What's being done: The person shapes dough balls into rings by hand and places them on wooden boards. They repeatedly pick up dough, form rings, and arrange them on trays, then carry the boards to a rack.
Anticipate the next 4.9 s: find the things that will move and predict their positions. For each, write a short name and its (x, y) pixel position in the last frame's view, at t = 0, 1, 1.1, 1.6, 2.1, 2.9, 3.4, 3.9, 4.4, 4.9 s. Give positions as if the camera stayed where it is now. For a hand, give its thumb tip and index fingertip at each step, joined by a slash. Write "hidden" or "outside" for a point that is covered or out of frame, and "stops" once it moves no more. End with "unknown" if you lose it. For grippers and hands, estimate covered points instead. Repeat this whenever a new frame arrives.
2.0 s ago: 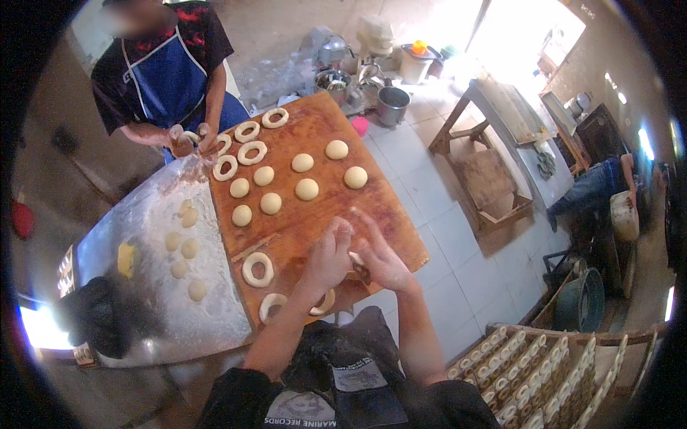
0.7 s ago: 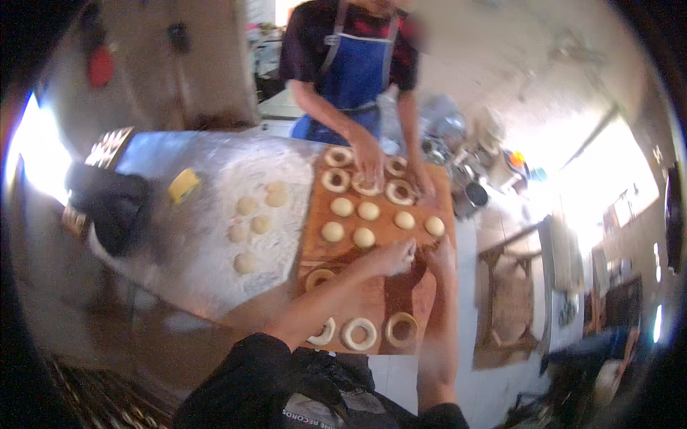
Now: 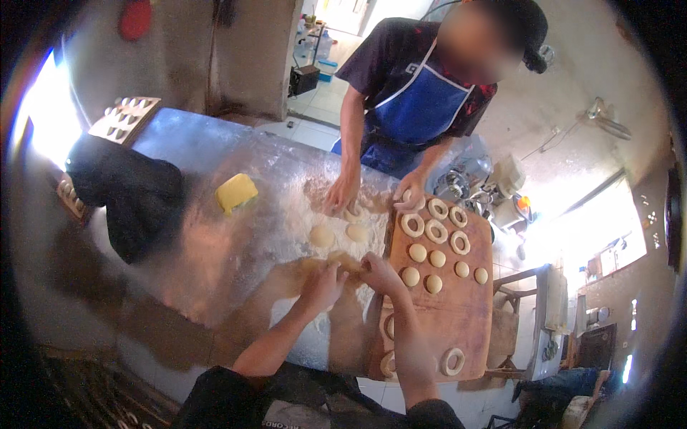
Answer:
dough piece: (356, 268) (304, 256) (326, 273) (406, 301) (484, 350) (468, 362) (474, 359) stops
dough piece: (337, 263) hidden hidden hidden (345, 296) (345, 296) (345, 296) (344, 290) (341, 292) (325, 285)
left hand: (346, 277)/(339, 268) (302, 262)/(303, 239) (308, 250)/(315, 244) (401, 278)/(402, 285) (493, 341)/(487, 337) (476, 351)/(478, 329) (463, 341)/(469, 319) (317, 306)/(309, 297) (341, 302)/(339, 292) (319, 279)/(316, 255)
right hand: (359, 274)/(364, 265) (315, 254)/(317, 231) (337, 254)/(342, 231) (427, 288)/(423, 271) (501, 342)/(500, 330) (481, 356)/(495, 352) (478, 349)/(493, 340) (345, 294)/(350, 284) (347, 300)/(361, 273) (344, 293)/(344, 267)

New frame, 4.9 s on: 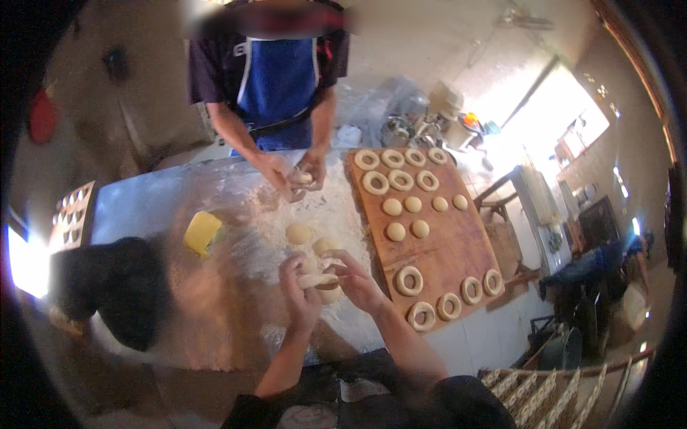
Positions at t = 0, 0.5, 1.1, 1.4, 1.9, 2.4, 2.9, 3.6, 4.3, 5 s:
dough piece: (318, 280) (350, 271) (452, 266) (467, 255) (447, 273) (437, 273) stops
dough piece: (330, 292) (330, 292) (330, 292) (330, 292) (330, 292) (330, 292) (320, 289) (317, 295) (360, 287) (473, 255)
left hand: (310, 276)/(297, 255) (334, 270)/(339, 262) (424, 251)/(420, 249) (452, 248)/(447, 243) (437, 244)/(420, 235) (424, 270)/(411, 245) (311, 314)/(300, 312) (314, 302)/(308, 291) (336, 280)/(349, 273) (462, 244)/(457, 237)
right hand: (339, 277)/(327, 253) (351, 267)/(347, 246) (445, 253)/(437, 235) (455, 254)/(454, 230) (448, 244)/(447, 231) (433, 268)/(443, 239) (326, 289)/(329, 277) (314, 295)/(312, 266) (368, 280)/(368, 257) (477, 245)/(466, 232)

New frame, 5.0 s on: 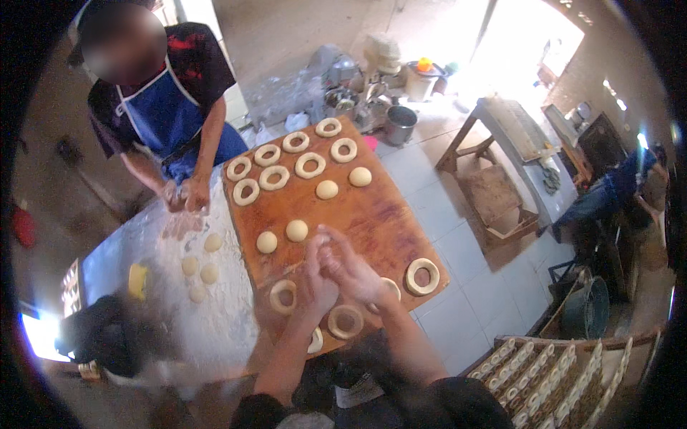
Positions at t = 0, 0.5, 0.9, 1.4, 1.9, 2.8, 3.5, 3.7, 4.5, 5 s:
dough piece: (327, 268) (360, 260) (358, 260) stops
dough piece: (296, 230) (296, 230) (296, 230) (290, 226) (217, 287) (199, 294) (208, 305) (229, 295) (402, 229) (429, 222)
dough piece: (266, 242) (266, 242) (266, 242) (264, 241) (209, 301) hidden hidden hidden (211, 313) (211, 313)
left hand: (326, 249)/(326, 239) (348, 224)/(333, 215) (351, 262)/(334, 229) (278, 238)/(265, 237) (226, 305)/(219, 298) (221, 300)/(214, 290) (198, 285)/(209, 282) (217, 278)/(234, 276) (391, 221)/(389, 212) (408, 202)/(406, 202)
right hand: (340, 250)/(332, 231) (363, 230)/(376, 205) (364, 254)/(372, 215) (293, 224)/(302, 217) (240, 285)/(239, 273) (221, 282)/(219, 253) (210, 278)/(212, 266) (239, 266)/(236, 252) (403, 213)/(401, 188) (427, 201)/(414, 186)

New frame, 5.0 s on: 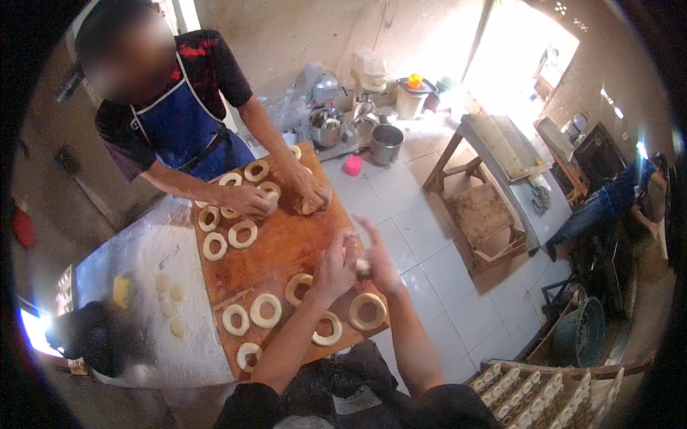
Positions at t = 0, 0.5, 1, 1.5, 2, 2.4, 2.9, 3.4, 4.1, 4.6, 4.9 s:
dough piece: (361, 266) (350, 276) (348, 277) (330, 283) stops
dough piece: (177, 327) (177, 327) (177, 327) (171, 323) (153, 329) (143, 325) (151, 324) (180, 321) (213, 285) stops
left hand: (350, 240)/(352, 239) (340, 244)/(322, 228) (333, 273)/(317, 243) (188, 341)/(182, 338) (172, 333)/(170, 324) (158, 323)/(152, 313) (172, 314)/(172, 305) (192, 308)/(202, 309) (209, 269)/(213, 269) (214, 276)/(198, 269) (222, 288)/(203, 267)
right hand: (367, 241)/(361, 222) (359, 247)/(381, 225) (346, 269)/(355, 231) (192, 320)/(190, 310) (173, 330)/(169, 308) (152, 327)/(150, 308) (152, 316)/(157, 295) (187, 316)/(191, 296) (224, 258)/(222, 250) (216, 272)/(223, 244) (221, 275)/(226, 244)

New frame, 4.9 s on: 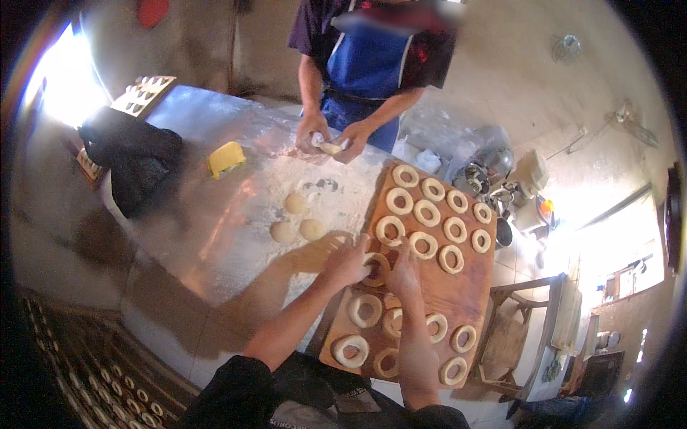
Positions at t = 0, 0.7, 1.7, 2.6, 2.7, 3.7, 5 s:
dough piece: (311, 228) (306, 229) (276, 244) (404, 295) (406, 289) (413, 286) (411, 282)
dough piece: (282, 232) (282, 232) (282, 232) (282, 232) (282, 232) (282, 232) (287, 285)
left hand: (365, 268)/(362, 235) (302, 239)/(303, 232) (268, 223)/(274, 225) (395, 265)/(395, 271) (400, 269)/(400, 274) (405, 281)/(406, 250) (285, 295)/(280, 282)
right hand: (379, 260)/(404, 239) (304, 235)/(318, 216) (275, 221)/(290, 198) (401, 284)/(418, 260) (406, 284)/(424, 261) (414, 276)/(425, 266) (286, 293)/(320, 277)

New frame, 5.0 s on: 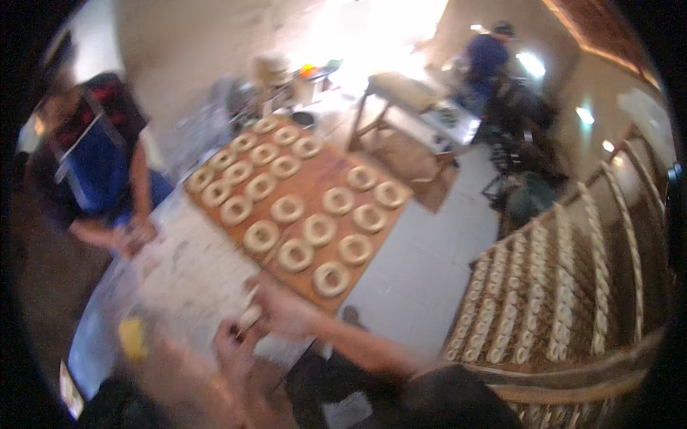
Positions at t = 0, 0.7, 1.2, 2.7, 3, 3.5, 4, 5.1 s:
wooden board: (298, 204) (298, 204) (298, 204) (298, 204) (298, 204) (296, 206) (288, 208) (304, 253)
dough ring: (369, 218) (369, 218) (369, 218) (369, 218) (369, 218) (372, 222) (367, 225) (432, 234)
dough piece: (391, 194) (391, 194) (391, 194) (391, 194) (391, 194) (391, 199) (389, 200) (431, 196)
dough piece: (319, 228) (319, 228) (319, 228) (319, 228) (319, 228) (321, 232) (315, 235) (401, 282)
dough piece: (338, 201) (338, 201) (338, 201) (338, 201) (339, 202) (339, 204) (335, 206) (395, 234)
dough piece: (362, 178) (362, 178) (362, 178) (362, 178) (362, 178) (363, 181) (362, 182) (399, 188)
dough piece: (261, 236) (261, 236) (261, 236) (261, 236) (261, 236) (262, 237) (259, 241) (342, 335)
dough piece: (287, 208) (287, 208) (287, 208) (287, 208) (287, 208) (287, 213) (284, 214) (342, 281)
dough piece: (248, 319) (281, 245) (341, 152) (345, 157) (348, 149) (354, 149) (351, 156) (380, 163)
left hand: (259, 324)/(247, 326) (279, 257)/(270, 248) (323, 166)/(324, 170) (336, 171)/(317, 161) (342, 169)/(322, 160) (302, 308)/(288, 317) (286, 292)/(280, 305) (420, 368)/(399, 357)
right hand: (255, 322)/(247, 285) (283, 241)/(274, 229) (326, 166)/(314, 164) (340, 166)/(336, 142) (352, 163)/(350, 140) (389, 182)/(387, 190) (380, 175)/(379, 185) (406, 167)/(400, 182)

